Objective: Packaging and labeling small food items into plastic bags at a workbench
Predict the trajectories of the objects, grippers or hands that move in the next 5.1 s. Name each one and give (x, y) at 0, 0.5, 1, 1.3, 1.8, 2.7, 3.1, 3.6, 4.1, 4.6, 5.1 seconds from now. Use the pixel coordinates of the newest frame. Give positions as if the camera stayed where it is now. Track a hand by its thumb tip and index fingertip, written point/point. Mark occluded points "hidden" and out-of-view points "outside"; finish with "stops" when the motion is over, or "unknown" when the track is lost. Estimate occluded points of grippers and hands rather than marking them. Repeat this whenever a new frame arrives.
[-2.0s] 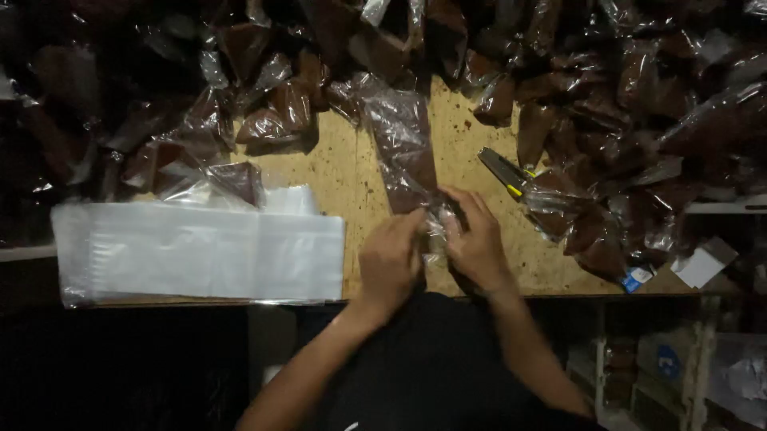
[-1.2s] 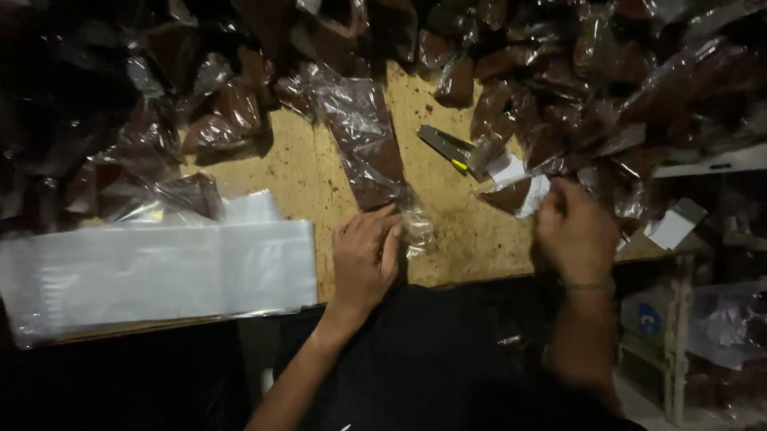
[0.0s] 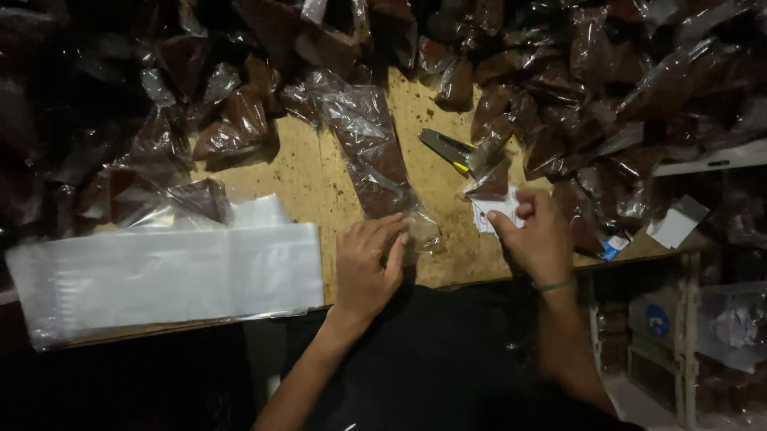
clear bag filled with brown pieces: (372, 153) (369, 153) (372, 152) (371, 154) (370, 153) (368, 160) (375, 164) (378, 187) (390, 194) (386, 188) (369, 165)
white printed paper label: hidden (486, 197) (483, 197) (505, 191) (502, 199) (455, 272) (415, 241) (396, 214) (397, 202) (389, 183) (372, 160)
wrapped brown wedge: (489, 175) (496, 156) (498, 148) (498, 148) (498, 148) hidden hidden hidden hidden hidden hidden
left hand: (406, 236)/(407, 225) (404, 237)/(408, 225) (405, 238)/(408, 227) (402, 240)/(407, 227) (403, 240)/(406, 231) (442, 258)/(410, 262) (424, 270)/(419, 267) (448, 267)/(437, 267) (386, 186)/(373, 146) (453, 294)/(427, 234) (405, 254)/(407, 241)
right hand: (491, 218)/(520, 199) (507, 178)/(520, 153) (474, 214)/(498, 188) (520, 199)/(524, 194) (501, 202)/(513, 192) (461, 262)/(457, 258) (429, 259)/(433, 252) (429, 236)/(440, 219) (397, 238)/(432, 196) (423, 232)/(419, 191) (385, 213)/(399, 170)

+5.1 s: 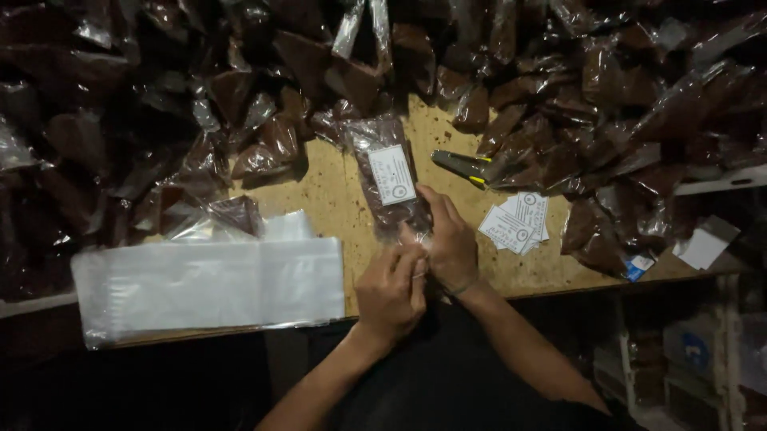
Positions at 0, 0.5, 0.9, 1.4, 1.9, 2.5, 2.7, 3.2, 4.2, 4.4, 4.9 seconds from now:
clear bag filled with brown pieces: (388, 180) (377, 185) (377, 185) (372, 180) (368, 178) (368, 178) (371, 180) (381, 175) (375, 184) (376, 184) (387, 194)
white printed paper label: (392, 175) (383, 181) (378, 177) (372, 175) (370, 172) (370, 172) (372, 178) (382, 169) (373, 174) (376, 175) (381, 176)
wrapped brown wedge: (471, 109) (471, 109) (471, 109) (462, 111) (378, 210) (428, 244) (458, 233) (476, 251) (433, 274) (416, 258) (410, 231)
wrapped brown wedge: (452, 84) (452, 84) (452, 84) (452, 84) (444, 86) (453, 246) (468, 227) (487, 241) (446, 268) (438, 264) (427, 243)
left hand: (421, 263)/(424, 251) (433, 263)/(430, 265) (417, 269)/(419, 236) (396, 234)/(395, 208) (360, 219)/(365, 191) (423, 254)/(413, 227) (433, 261)/(415, 231) (411, 259)/(417, 255) (420, 275)/(430, 243) (426, 285)/(440, 254) (431, 303)/(447, 284)
right hand: (403, 225)/(417, 185) (409, 234)/(416, 198) (451, 195)/(442, 153) (449, 132)/(475, 98) (447, 107)/(440, 75) (438, 265)/(454, 200) (461, 242)/(470, 202) (475, 268)/(507, 214) (447, 282)/(431, 258) (442, 281)/(426, 251) (430, 254)/(441, 218)

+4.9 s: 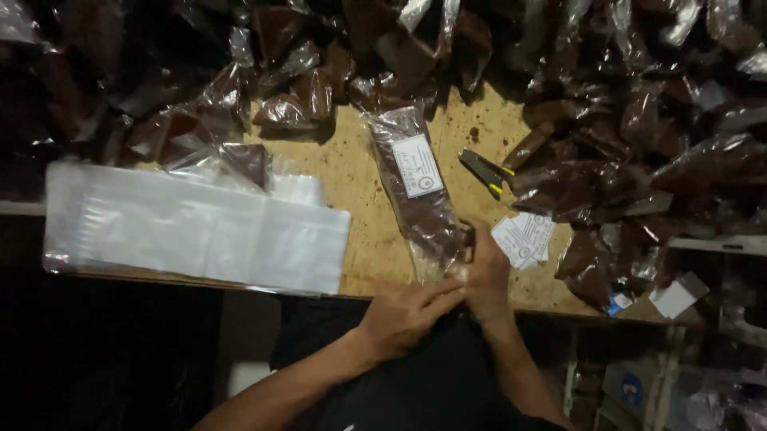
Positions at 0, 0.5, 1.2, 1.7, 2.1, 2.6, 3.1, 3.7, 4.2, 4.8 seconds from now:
clear bag filled with brown pieces: (417, 186) (422, 177) (478, 278) (477, 255) (501, 249) (486, 273) (481, 259) (491, 288) (483, 273) (478, 278)
left hand: (444, 304)/(463, 288) (455, 281)/(465, 264) (529, 211)/(543, 202) (503, 215)/(505, 214) (487, 285)/(497, 216) (485, 294)/(489, 258) (470, 264)/(469, 258) (495, 297)/(498, 275) (502, 259)/(503, 247) (503, 265)/(497, 228)
right hand: (443, 255)/(462, 221) (449, 234)/(468, 201) (553, 303)/(546, 245) (489, 282)/(476, 259) (566, 225)/(547, 238) (595, 281)/(565, 242) (531, 275)/(549, 271) (502, 283)/(542, 287) (520, 245)/(511, 265) (518, 252)/(520, 228)

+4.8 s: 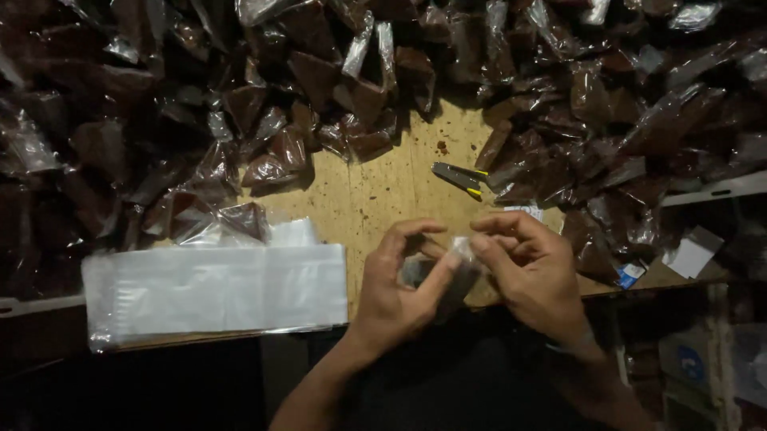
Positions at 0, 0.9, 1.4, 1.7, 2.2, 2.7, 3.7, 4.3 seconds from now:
clear bag filled with brown pieces: (446, 278) (466, 268) (466, 274) (413, 264) hidden hidden hidden hidden
black and yellow stapler: (459, 178) (496, 188) (490, 219) (452, 205) (469, 181) stops
clear plastic bag: hidden hidden hidden hidden (232, 287) (243, 270) (360, 231) (363, 209)
left hand: (459, 260)/(444, 229) (465, 243)/(465, 248) (472, 244)/(468, 244) (390, 226)/(404, 231) (347, 271)/(318, 267) (249, 265)/(253, 259) (415, 274)/(400, 280) (393, 273)/(402, 243)
right hand: (469, 246)/(468, 225) (510, 172)/(485, 177) (483, 160)/(490, 214) (437, 173)/(446, 187) (528, 292)/(566, 332) (455, 190)/(441, 171) (428, 163)/(422, 152) (426, 33)/outside

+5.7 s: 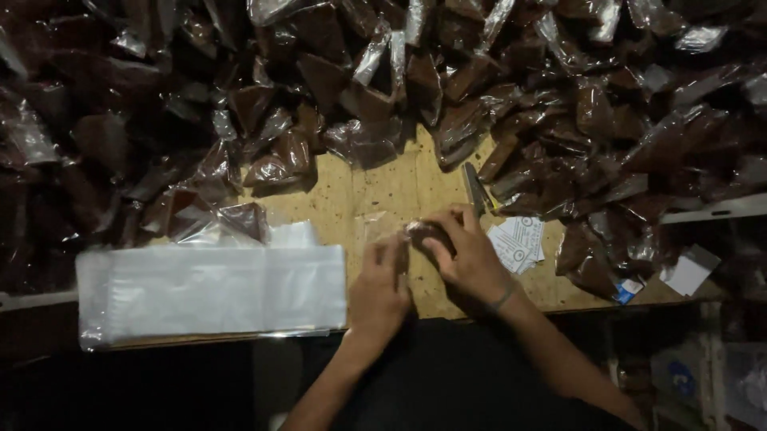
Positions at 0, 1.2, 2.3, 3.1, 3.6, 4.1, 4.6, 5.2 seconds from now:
clear plastic bag: (381, 215) (356, 199) (356, 199) (356, 199) (356, 199) (370, 195) (398, 199) (381, 205)
wrapped brown wedge: (429, 236) (412, 241) (387, 225) (407, 221) (404, 234) (411, 212) (404, 199) (393, 202)
wrapped brown wedge: (459, 134) (459, 134) (445, 149) (463, 266) (434, 286) (424, 238) (414, 220) (401, 225)
left hand: (400, 275)/(401, 232) (429, 263)/(444, 241) (362, 213)/(366, 189) (429, 257)/(416, 245) (389, 276)/(368, 247) (446, 269)/(423, 194) (443, 262)/(443, 235) (397, 250)/(387, 217)
right hand: (426, 243)/(426, 220) (434, 270)/(450, 222) (459, 176)/(437, 140) (447, 281)/(453, 255) (427, 304)/(438, 274) (411, 255)/(413, 238) (416, 234)/(426, 196) (417, 239)/(416, 199)

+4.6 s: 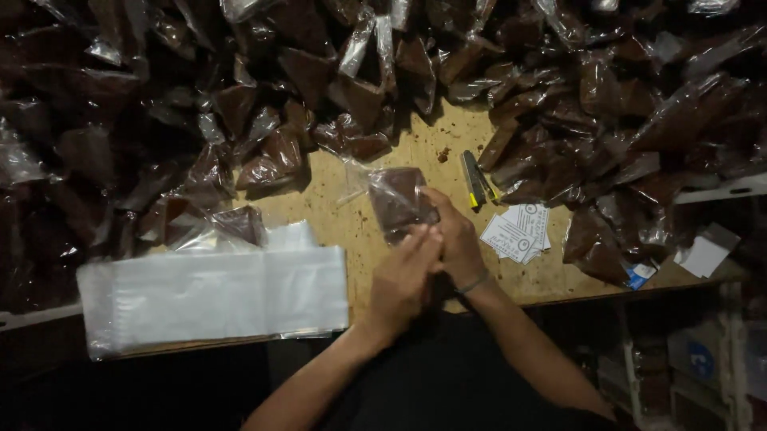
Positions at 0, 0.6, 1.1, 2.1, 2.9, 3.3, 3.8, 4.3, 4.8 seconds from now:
clear plastic bag: (389, 201) (371, 209) (378, 224) (377, 209) (368, 205) (384, 208) (381, 208) (386, 213) (383, 217)
wrapped brown wedge: (399, 198) (386, 202) (377, 211) (375, 183) (361, 185) (373, 185) stops
wrapped brown wedge: (410, 219) (395, 226) (390, 235) (375, 212) (382, 212) (386, 212) stops
wrapped brown wedge: (467, 60) (467, 60) (467, 60) (448, 81) (443, 194) (474, 243) (471, 267) (460, 277) (449, 269)
left hand: (442, 261)/(440, 233) (394, 251)/(381, 219) (398, 262)/(401, 237) (393, 201)/(359, 163) (402, 239)/(401, 205) (436, 263)/(422, 223) (407, 250)/(401, 240) (419, 261)/(424, 256) (395, 261)/(393, 259)
right hand: (415, 232)/(422, 192) (415, 238)/(411, 197) (411, 238)/(407, 209) (445, 108)/(461, 77) (443, 197)/(445, 171) (467, 258)/(486, 230) (472, 292)/(493, 257) (462, 305)/(461, 235) (451, 280)/(480, 233)

